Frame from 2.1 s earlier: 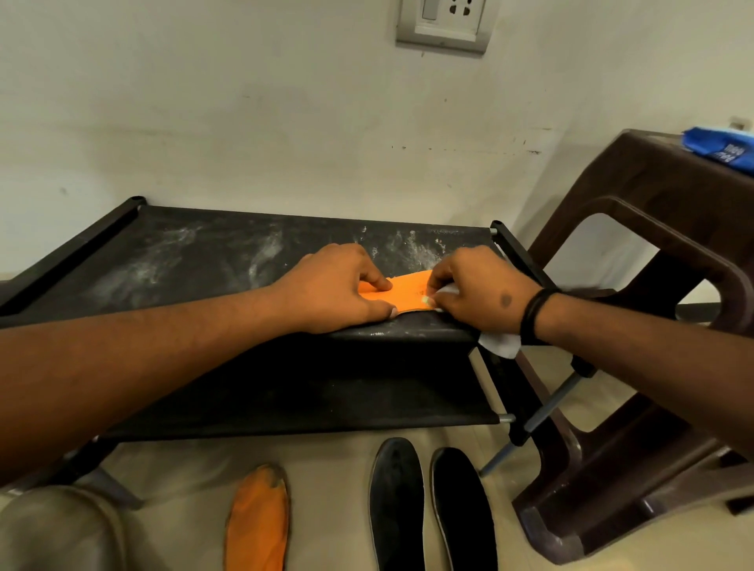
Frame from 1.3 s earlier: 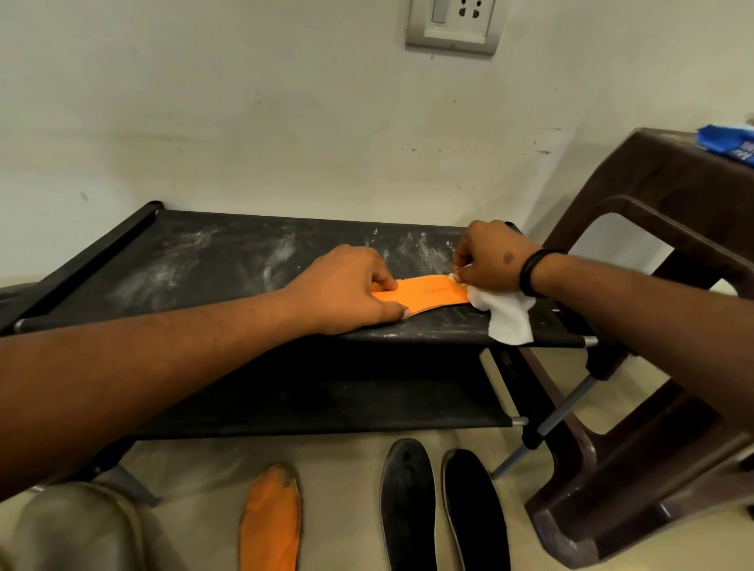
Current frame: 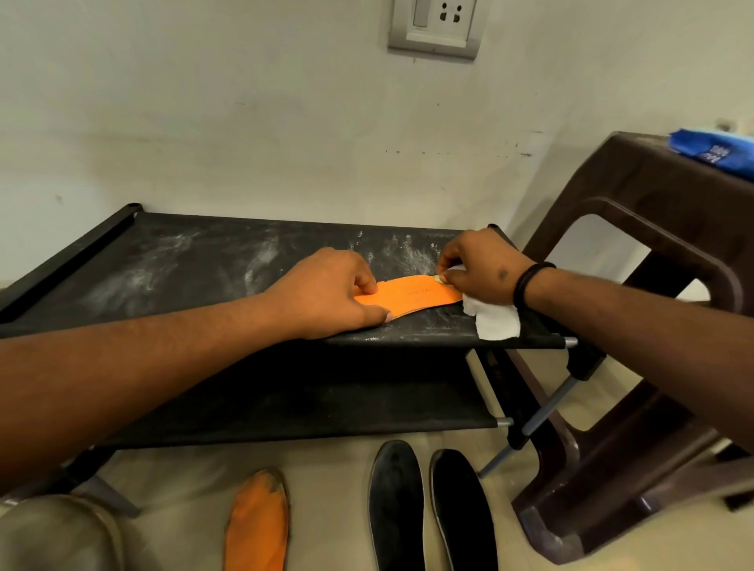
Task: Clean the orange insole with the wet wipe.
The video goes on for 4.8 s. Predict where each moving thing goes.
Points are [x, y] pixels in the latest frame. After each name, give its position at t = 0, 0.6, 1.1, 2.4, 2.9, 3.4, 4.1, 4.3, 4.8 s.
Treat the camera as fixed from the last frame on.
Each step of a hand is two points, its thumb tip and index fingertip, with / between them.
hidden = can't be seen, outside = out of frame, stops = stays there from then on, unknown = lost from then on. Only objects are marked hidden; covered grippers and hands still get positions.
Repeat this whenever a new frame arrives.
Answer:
white wet wipe: [492, 317] [486, 316] [499, 338] [503, 331] [503, 321] [515, 335] [488, 325] [431, 304] [497, 326]
left hand: [388, 314]/[375, 294] [391, 315]/[374, 295] [395, 316]/[391, 299] [387, 308]/[402, 299] stops
right hand: [442, 271]/[440, 274] [425, 276]/[419, 279] [402, 291]/[394, 293] [449, 284]/[445, 288] [448, 291]/[437, 293] [446, 288]/[450, 293] [443, 284]/[446, 292] [415, 302]/[416, 307] [449, 273]/[447, 286]

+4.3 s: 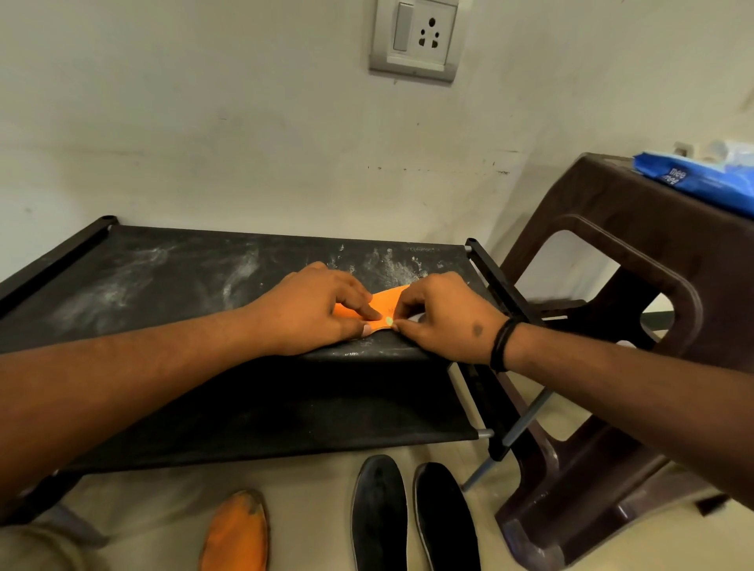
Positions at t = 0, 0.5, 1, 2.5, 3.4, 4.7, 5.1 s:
orange insole: [384, 304] [387, 307] [384, 307] [375, 312] [332, 333] [357, 324] [349, 327]
white wet wipe: [412, 319] [478, 339] [439, 294] [402, 317] [438, 296] [436, 348] [364, 336]
left hand: [373, 325]/[385, 317] [367, 322]/[383, 312] [367, 321]/[380, 313] [368, 320]/[365, 327] [320, 309]/[360, 322] stops
right hand: [397, 317]/[398, 322] [430, 287]/[428, 300] [425, 292]/[427, 299] [406, 310]/[401, 310] [349, 337]/[338, 339] [382, 316]/[381, 324] [371, 326]/[373, 333]

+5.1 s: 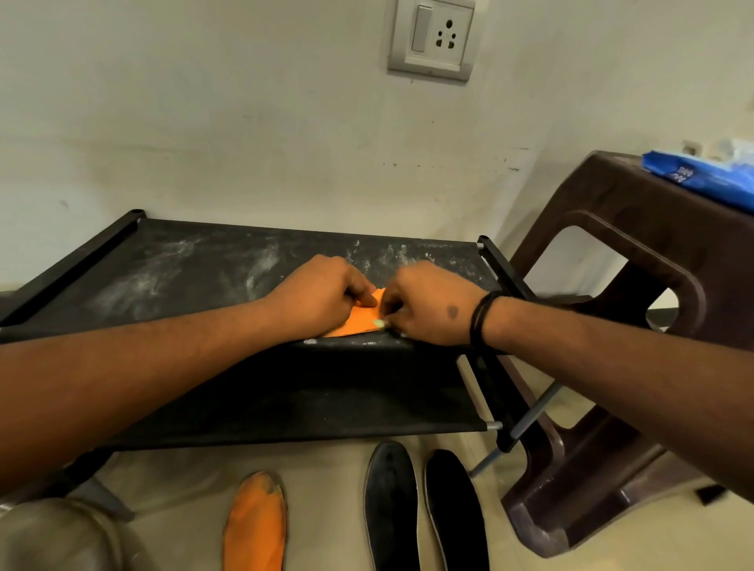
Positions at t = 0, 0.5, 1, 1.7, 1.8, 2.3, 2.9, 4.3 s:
orange insole: [366, 316] [351, 324] [371, 314] [384, 303] [383, 303] [383, 306] [382, 305] [373, 313]
white wet wipe: [382, 324] [365, 325] [415, 323] [473, 321] [469, 322] [468, 317] [477, 320] [484, 315]
left hand: [343, 301]/[375, 307] [341, 303]/[369, 313] [344, 297]/[376, 302] [348, 294]/[374, 299] [347, 294]/[374, 298] [350, 295]/[375, 300] [346, 296]/[372, 303] [415, 302]/[414, 268]
right hand: [388, 314]/[390, 321] [368, 319]/[363, 325] [397, 307]/[403, 315] [446, 284]/[446, 293] [432, 283]/[426, 291] [429, 281]/[427, 289] [448, 281]/[444, 289] [434, 252]/[434, 258]

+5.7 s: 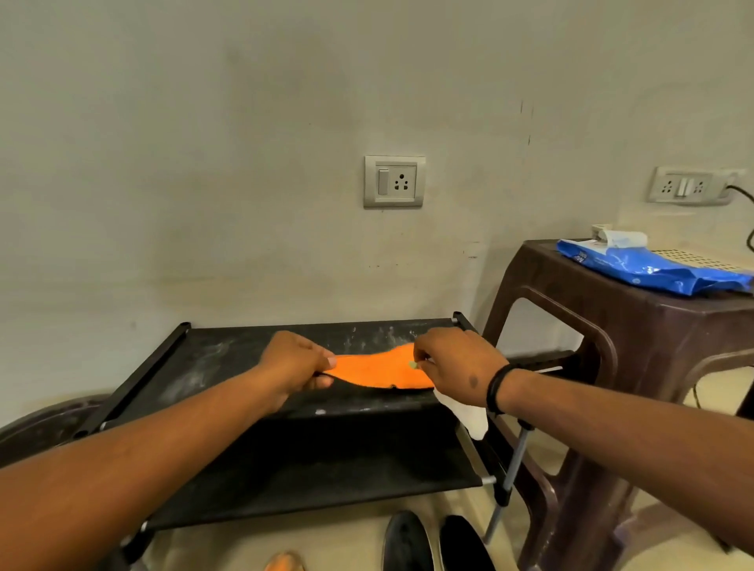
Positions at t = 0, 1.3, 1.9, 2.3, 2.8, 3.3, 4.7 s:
orange insole: [379, 370] [368, 370] [367, 370] [367, 372] [354, 378] [358, 380] [352, 377]
white wet wipe: [467, 413] [433, 402] [434, 393] [431, 392] [421, 391] [411, 390] [406, 396]
left hand: [327, 364]/[328, 364] [339, 384]/[354, 383] [343, 382]/[353, 383] [345, 382]/[352, 383] [343, 384]/[347, 389] stops
right hand: [420, 353]/[421, 360] [392, 366]/[400, 375] [394, 356]/[402, 361] [391, 359]/[397, 364] [368, 374]/[377, 376] [365, 366]/[365, 373] [366, 378]/[365, 385]

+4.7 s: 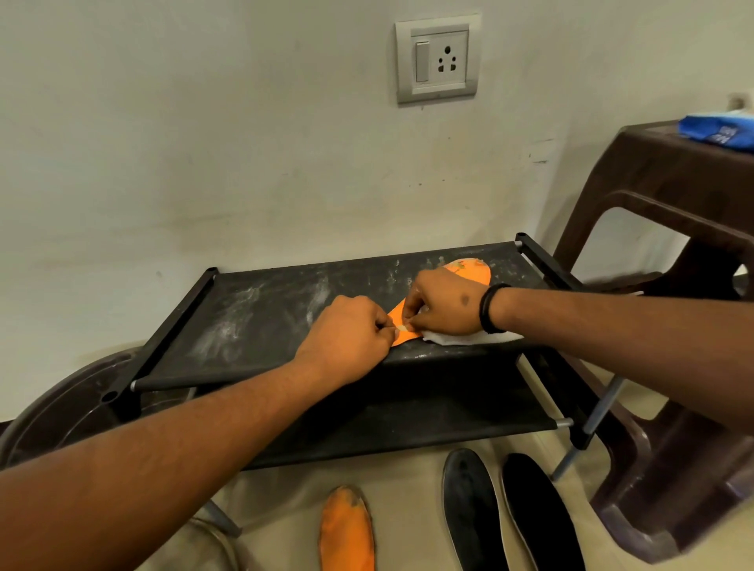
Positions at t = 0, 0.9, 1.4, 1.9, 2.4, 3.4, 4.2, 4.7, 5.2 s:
orange insole: [399, 319] [409, 320] [425, 304] [427, 305] [409, 309] [408, 308] [437, 301] [418, 315] [425, 314]
white wet wipe: [465, 338] [464, 329] [476, 331] [491, 328] [483, 330] [469, 332] [583, 294] [529, 308] [518, 339]
left hand: [391, 326]/[394, 335] [401, 328]/[392, 340] [422, 324]/[411, 317] [420, 323]/[410, 315] [419, 325]/[411, 326] [421, 326]/[407, 334] [426, 326]/[407, 329] [400, 314]/[405, 305] [430, 337]/[428, 337]
right hand: [416, 319]/[415, 327] [419, 298]/[417, 307] [447, 300]/[455, 308] [453, 298]/[457, 306] [425, 311]/[423, 317] [424, 313]/[420, 318] [552, 274]/[559, 280] [464, 281]/[472, 285] [445, 336]/[446, 340]

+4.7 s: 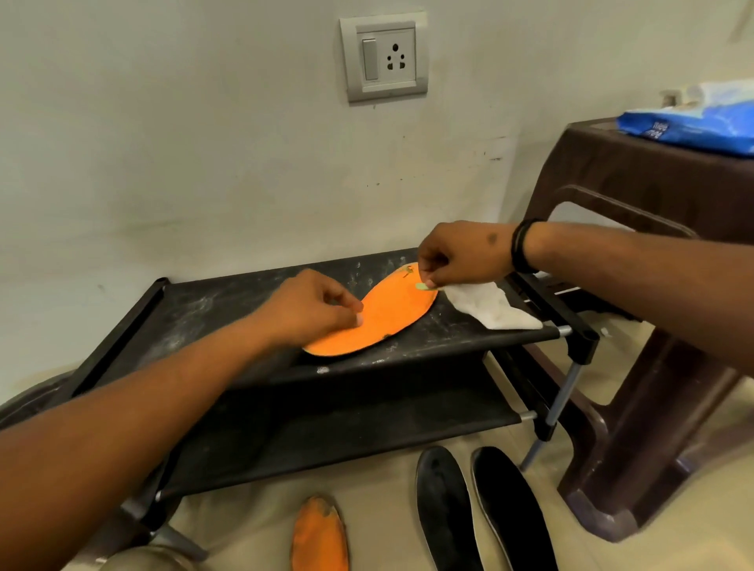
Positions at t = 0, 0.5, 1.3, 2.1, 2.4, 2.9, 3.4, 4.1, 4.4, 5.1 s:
orange insole: [377, 317] [383, 315] [375, 319] [374, 324] [367, 325] [382, 330] [384, 333] [377, 323] [385, 321] [385, 320]
white wet wipe: [485, 304] [475, 336] [388, 339] [385, 329] [384, 324] [380, 314] [440, 325] [455, 337] [461, 340] [462, 330]
left hand: [358, 317]/[364, 308] [389, 339]/[387, 339] [362, 334]/[367, 348] [363, 333]/[368, 347] [361, 337]/[364, 350] [364, 335]/[363, 350] [365, 336]/[361, 354] [366, 336]/[368, 351] stops
right hand: [422, 281]/[429, 284] [404, 337]/[406, 341] [390, 331]/[397, 344] [388, 318]/[387, 324] [386, 320]/[382, 327] [379, 307]/[376, 314] [371, 301]/[370, 310] [399, 323]/[401, 325] [411, 326]/[418, 333] [403, 319]/[406, 321]

